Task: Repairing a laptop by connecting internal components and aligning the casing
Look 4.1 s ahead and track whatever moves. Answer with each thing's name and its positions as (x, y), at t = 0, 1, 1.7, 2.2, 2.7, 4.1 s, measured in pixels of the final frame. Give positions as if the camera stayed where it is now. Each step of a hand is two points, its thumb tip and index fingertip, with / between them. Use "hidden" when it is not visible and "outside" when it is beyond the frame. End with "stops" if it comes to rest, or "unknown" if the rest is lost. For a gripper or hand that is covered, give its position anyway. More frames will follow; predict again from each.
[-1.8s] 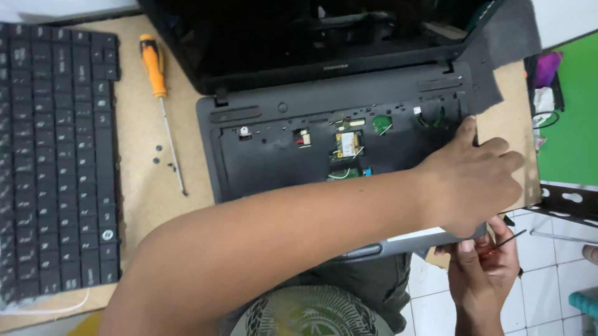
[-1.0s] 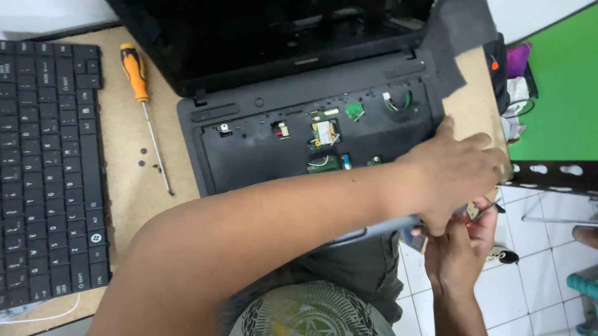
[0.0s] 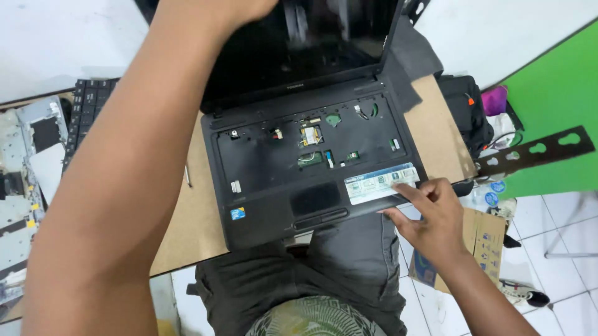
black Toshiba laptop: (305, 131) (315, 164) (308, 111) (288, 33) (288, 53) (303, 163)
small red-handled screwdriver: hidden hidden (469, 103) (445, 9) (464, 32) (429, 194)
left hand: (336, 92)/(341, 64) (302, 244)/(264, 197) (222, 151)/(150, 118) (175, 13)/outside (160, 65)/(134, 30) (296, 234)/(294, 204)
right hand: (389, 204)/(394, 186) (399, 205)/(421, 172) (413, 98)/(462, 52) (399, 3)/outside (410, 32)/outside (397, 195)/(415, 170)

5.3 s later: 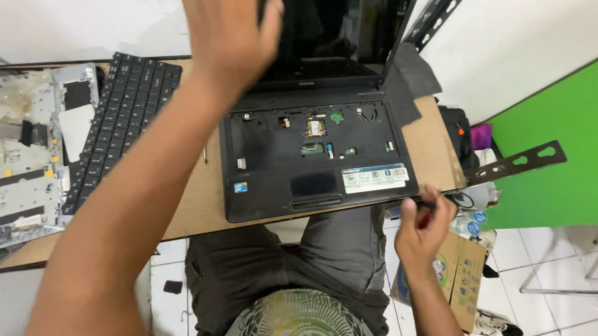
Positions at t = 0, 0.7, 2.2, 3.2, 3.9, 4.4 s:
small red-handled screwdriver: (426, 213) (348, 223) (352, 222) (348, 215) (353, 214) (353, 212)
left hand: (276, 2)/outside (321, 210)/(304, 172) (331, 205)/(311, 177) (295, 214)/(264, 168) stops
right hand: (410, 201)/(426, 185) (347, 225)/(342, 210) (354, 225)/(347, 210) (341, 214)/(339, 213) (340, 205)/(346, 212) (342, 204)/(353, 212)

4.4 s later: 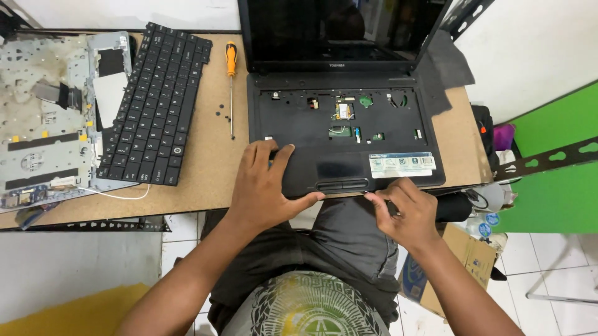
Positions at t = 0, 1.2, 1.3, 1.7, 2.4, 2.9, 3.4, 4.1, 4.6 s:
small red-handled screwdriver: (379, 199) (362, 198) (364, 199) (363, 197) (349, 199) (348, 199) (347, 199) (334, 200) (334, 200)
left hand: (321, 193)/(291, 150) (322, 193)/(291, 149) (321, 193)/(290, 149) (322, 194)/(292, 149) (321, 195)/(292, 151) (321, 194)/(291, 152) (309, 198)/(291, 152) stops
right hand: (368, 191)/(379, 199) (353, 194)/(361, 200) (357, 195)/(363, 199) (356, 193)/(361, 198) (342, 194)/(352, 201) (342, 196)/(352, 203) (339, 196)/(349, 204) (327, 196)/(336, 202) (326, 196)/(336, 203)

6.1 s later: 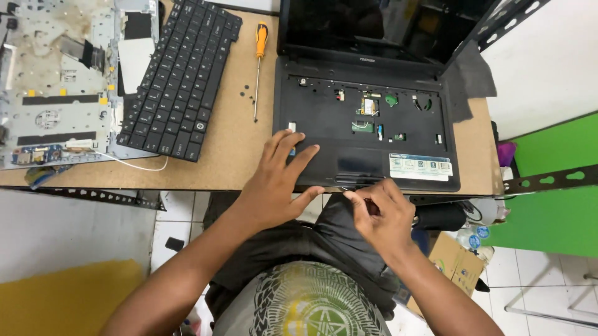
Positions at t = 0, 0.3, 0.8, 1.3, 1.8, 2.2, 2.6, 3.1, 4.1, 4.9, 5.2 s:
small red-handled screwdriver: (356, 195) (355, 194) (354, 194) (354, 194) (381, 211) (455, 204) (432, 203) (425, 208) (440, 209) (447, 209) (414, 211)
left hand: (322, 188)/(317, 150) (321, 188)/(320, 150) (322, 189)/(320, 151) (330, 188)/(313, 148) (332, 187)/(315, 150) (360, 191)/(367, 158) (397, 193)/(411, 158) (402, 190)/(418, 152) (406, 192)/(414, 155) (309, 194)/(310, 150) (317, 189)/(314, 155)
right hand: (348, 191)/(355, 198) (349, 188)/(358, 196) (348, 190)/(356, 196) (351, 192)/(358, 201) (368, 204)/(378, 208) (433, 193)/(454, 201) (412, 191)/(431, 202) (410, 190)/(416, 203) (424, 191)/(428, 195) (429, 188)/(435, 189) (396, 205)/(403, 204)

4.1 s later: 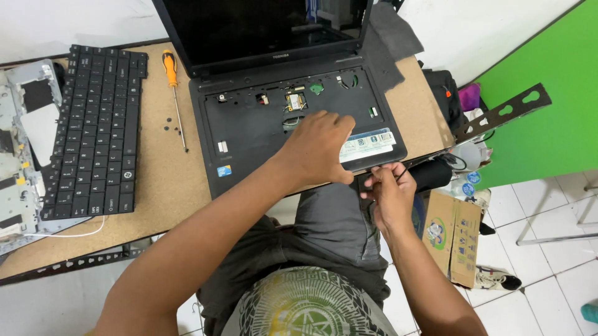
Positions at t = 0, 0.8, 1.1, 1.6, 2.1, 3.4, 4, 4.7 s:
black Toshiba laptop: (291, 99) (290, 98) (284, 99) (279, 100) (278, 100) (282, 105) stops
small red-handled screwdriver: (394, 180) (399, 179) (365, 192) (300, 199) (298, 199) (311, 195) (228, 214) (308, 211)
left hand: (350, 176)/(345, 139) (250, 209)/(236, 167) (258, 202)/(243, 170) (265, 200)/(232, 152) (273, 199)/(235, 152) (200, 149)/(195, 138) (178, 119)/(172, 115) (189, 141)/(178, 143)
right hand: (374, 167)/(380, 169) (378, 163)/(383, 163) (346, 191)/(354, 187) (302, 201)/(290, 205) (299, 202)/(288, 207) (304, 197)/(298, 194) (227, 218)/(221, 214) (306, 211)/(297, 207)

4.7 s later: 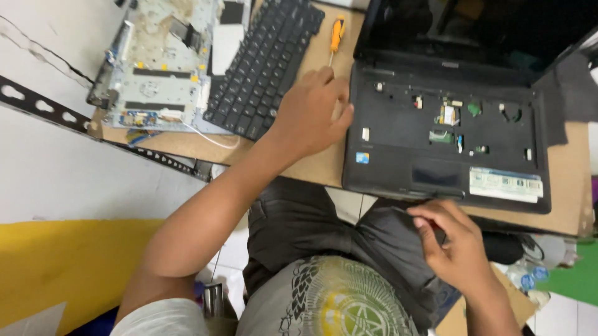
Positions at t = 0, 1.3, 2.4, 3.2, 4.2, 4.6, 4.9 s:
small red-handled screwdriver: (420, 219) (430, 208) (433, 212) (429, 213) (361, 129) (356, 126) (352, 123)
left hand: (350, 105)/(340, 103) (315, 154)/(318, 150) (387, 183)/(384, 173) (388, 182)/(385, 172) (388, 180)/(380, 170) (387, 184)/(379, 174) (392, 194)/(377, 173)
right hand: (419, 219)/(410, 211) (430, 209)/(426, 204) (428, 207)/(429, 204) (427, 209)/(424, 208) (368, 139)/(356, 129) (341, 110)/(336, 104) (323, 110)/(324, 99)

